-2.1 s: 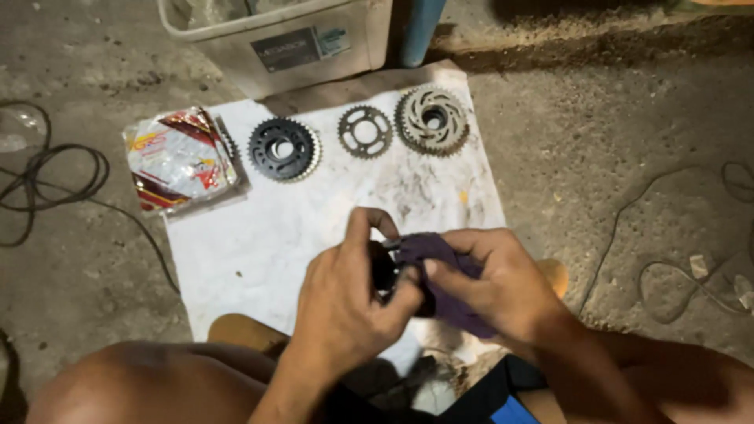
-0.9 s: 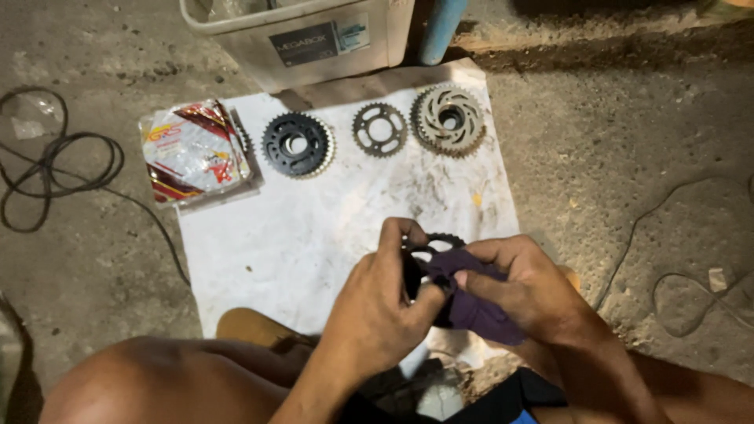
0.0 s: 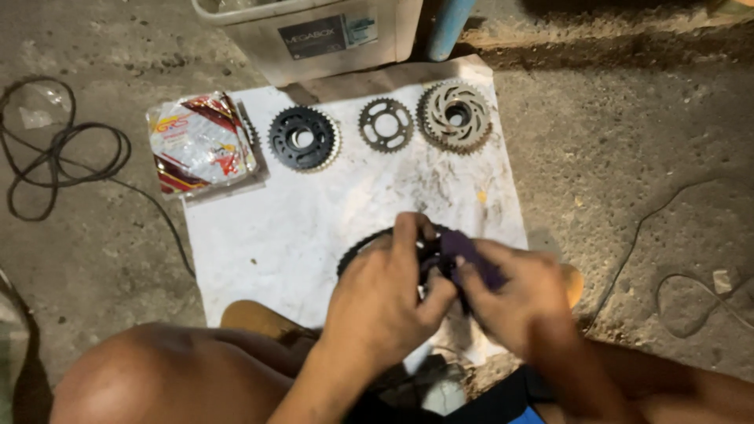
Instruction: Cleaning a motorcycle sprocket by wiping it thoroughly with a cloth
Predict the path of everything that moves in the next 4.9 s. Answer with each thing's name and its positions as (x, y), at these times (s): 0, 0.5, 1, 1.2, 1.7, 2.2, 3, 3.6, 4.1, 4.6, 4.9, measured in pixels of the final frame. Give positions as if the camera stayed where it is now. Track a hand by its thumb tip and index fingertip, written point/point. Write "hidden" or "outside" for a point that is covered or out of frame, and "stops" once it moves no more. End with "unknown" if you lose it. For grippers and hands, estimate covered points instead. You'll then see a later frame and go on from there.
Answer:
black toothed sprocket: (403, 266) (424, 275) (424, 276) (421, 280) (417, 275) (402, 271) (403, 272) (388, 273) (379, 249) (396, 250) (397, 252)
purple cloth: (469, 264) (479, 286) (475, 291) (477, 294) (459, 267) (455, 265) (450, 286) (435, 277) (428, 255) (452, 252) (450, 262)
left hand: (434, 273)/(417, 228) (412, 286)/(427, 229) (417, 290)/(425, 242) (425, 284)/(420, 246) (432, 286)/(411, 241) (424, 281)/(402, 231) (407, 293)/(404, 266) (390, 282)/(384, 280) (382, 266)/(377, 257) (411, 260)/(411, 240) (412, 264)/(404, 242)
right hand: (470, 278)/(470, 245) (476, 273)/(455, 262) (466, 284)/(450, 279) (459, 287)/(445, 284) (461, 273)/(445, 251) (455, 280)/(450, 258) (452, 281)/(434, 267) (424, 271)/(405, 259) (419, 248)/(403, 247) (440, 240)/(429, 237) (441, 247)/(427, 241)

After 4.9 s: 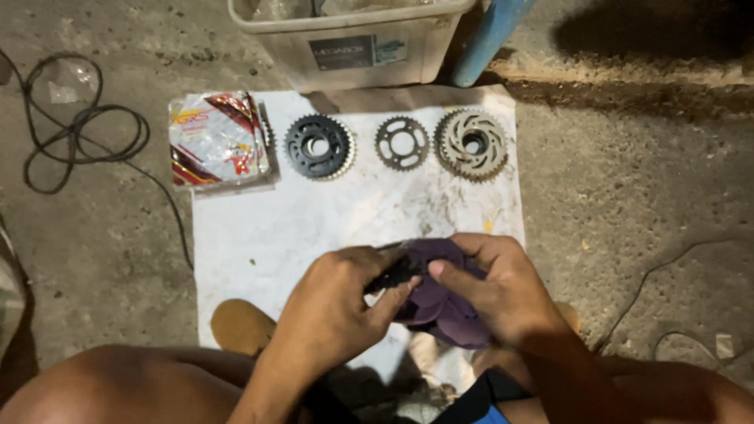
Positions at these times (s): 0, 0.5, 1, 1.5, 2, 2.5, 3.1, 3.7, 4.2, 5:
black toothed sprocket: (394, 276) (395, 279) (373, 277) (391, 261) (401, 271) (402, 264) (403, 271) (403, 266) (403, 266) (405, 260)
purple cloth: (447, 292) (448, 293) (438, 285) (448, 257) (455, 287) (458, 281) (454, 289) (453, 278) (467, 278) (448, 275)
left hand: (407, 290)/(402, 266) (402, 298)/(403, 277) (392, 292)/(397, 276) (406, 284)/(404, 255) (414, 285)/(417, 272) (404, 285)/(420, 242) (401, 295)/(406, 277) (403, 293)/(421, 250) (402, 287)/(416, 262) (412, 290)/(419, 254)
right hand: (439, 275)/(426, 267) (440, 285)/(427, 279) (444, 296)/(429, 289) (443, 270)/(435, 256) (448, 266)/(437, 252) (453, 268)/(447, 259) (447, 281)/(441, 276) (451, 272)/(443, 265) (468, 254)/(456, 239) (436, 275)/(429, 262)

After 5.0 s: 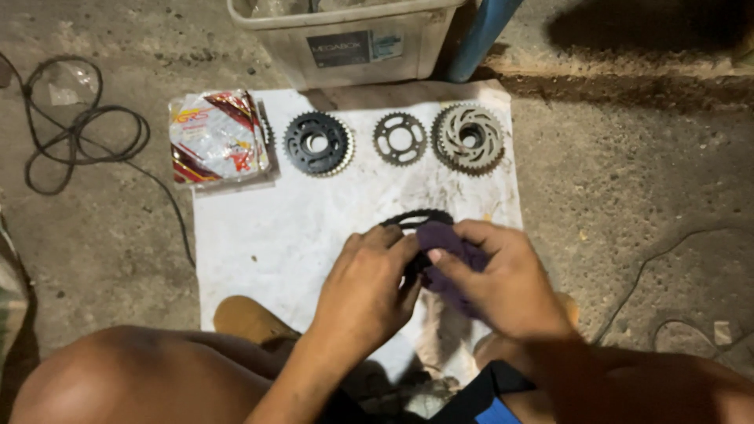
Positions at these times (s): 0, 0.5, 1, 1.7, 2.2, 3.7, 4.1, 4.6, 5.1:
black toothed sprocket: (406, 250) (416, 247) (417, 259) (413, 255) (418, 260) (420, 274) (420, 266) (414, 259) (401, 256)
purple cloth: (449, 264) (478, 256) (460, 281) (458, 260) (461, 280) (463, 279) (456, 273) (456, 282) (444, 263)
left hand: (415, 279)/(420, 244) (418, 274)/(421, 256) (420, 284)/(421, 259) (411, 278)/(414, 262) (425, 297)/(425, 266) (434, 292)/(423, 285) (433, 280)/(413, 290) (429, 277)/(413, 275) (424, 274)/(411, 273)
right hand: (438, 264)/(430, 252) (480, 239)/(480, 223) (451, 262)/(442, 250) (454, 263)/(456, 242) (447, 268)/(443, 258) (453, 274)/(445, 259) (445, 273)/(442, 265) (446, 272)/(440, 253) (449, 274)/(441, 246)

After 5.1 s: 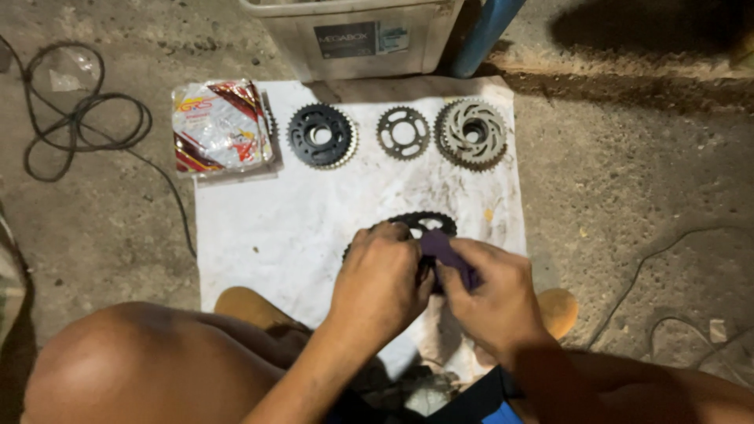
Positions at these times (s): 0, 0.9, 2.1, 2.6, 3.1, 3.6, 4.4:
black toothed sprocket: (403, 251) (420, 259) (399, 261) (394, 260) (393, 262) (389, 263) (415, 255)
purple cloth: (447, 258) (462, 279) (445, 256) (446, 259) (444, 262) (440, 268) (472, 275)
left hand: (426, 269)/(413, 268) (427, 273)/(418, 271) (423, 267)/(413, 266) (418, 269)/(412, 265) (414, 268)/(410, 266) (405, 264)/(410, 262) (427, 271)/(418, 271)
right hand: (451, 270)/(444, 241) (456, 256)/(451, 245) (443, 270)/(451, 260) (445, 275)/(449, 269) (443, 275)/(452, 271) (440, 279)/(447, 269) (454, 267)/(450, 258)

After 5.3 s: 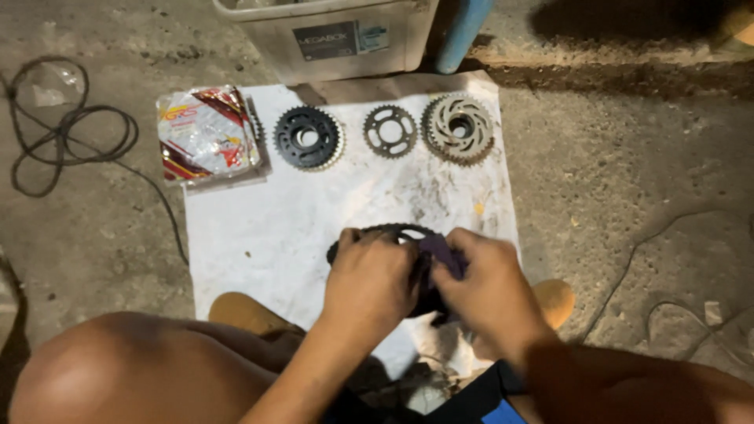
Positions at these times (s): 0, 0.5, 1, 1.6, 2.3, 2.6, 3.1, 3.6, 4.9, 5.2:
black toothed sprocket: (390, 261) (416, 251) (415, 254) (410, 251) (402, 256) (392, 250) (410, 248) (407, 253) (399, 261) (407, 256)
purple cloth: (441, 259) (470, 268) (459, 270) (443, 261) (450, 272) (441, 255) (461, 264) (449, 278) (446, 257) (457, 262)
left hand: (414, 277)/(410, 262) (430, 271)/(416, 281) (428, 288)/(410, 294) (423, 276)/(412, 221) (424, 295)/(416, 249) (418, 294)/(413, 243) (422, 286)/(413, 226) (423, 289)/(410, 228) (419, 299)/(412, 261) (424, 294)/(414, 241)
right hand: (436, 277)/(443, 263) (455, 239)/(452, 231) (444, 258)/(437, 245) (438, 265)/(431, 237) (431, 263)/(437, 252) (429, 265)/(442, 261) (453, 237)/(456, 229) (442, 261)/(433, 247) (442, 269)/(450, 259) (454, 236)/(455, 233)

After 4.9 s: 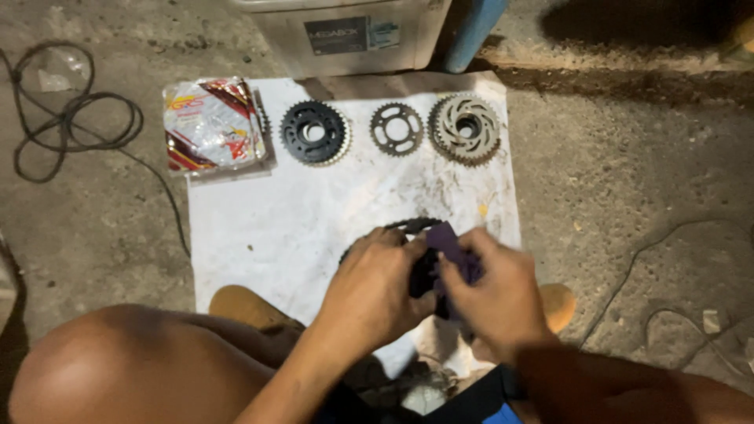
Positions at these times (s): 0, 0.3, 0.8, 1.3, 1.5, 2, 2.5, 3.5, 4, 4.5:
purple cloth: (452, 257) (464, 262) (460, 276) (453, 272) (453, 264) (451, 266) (463, 271) (453, 266) (480, 278) (442, 252)
left hand: (425, 297)/(419, 260) (431, 292)/(421, 240) (441, 310)/(423, 236) (438, 312)/(426, 270) (436, 309)/(426, 263) (437, 307)/(424, 265) (438, 307)/(421, 264) (437, 304)/(422, 274) (432, 294)/(422, 264) (429, 295)/(416, 258)
right hand: (448, 268)/(456, 259) (462, 236)/(463, 232) (456, 256)/(449, 245) (437, 258)/(432, 245) (436, 258)/(433, 251) (441, 263)/(446, 256) (459, 243)/(453, 238) (442, 267)/(436, 251) (473, 247)/(475, 243) (445, 265)/(444, 245)

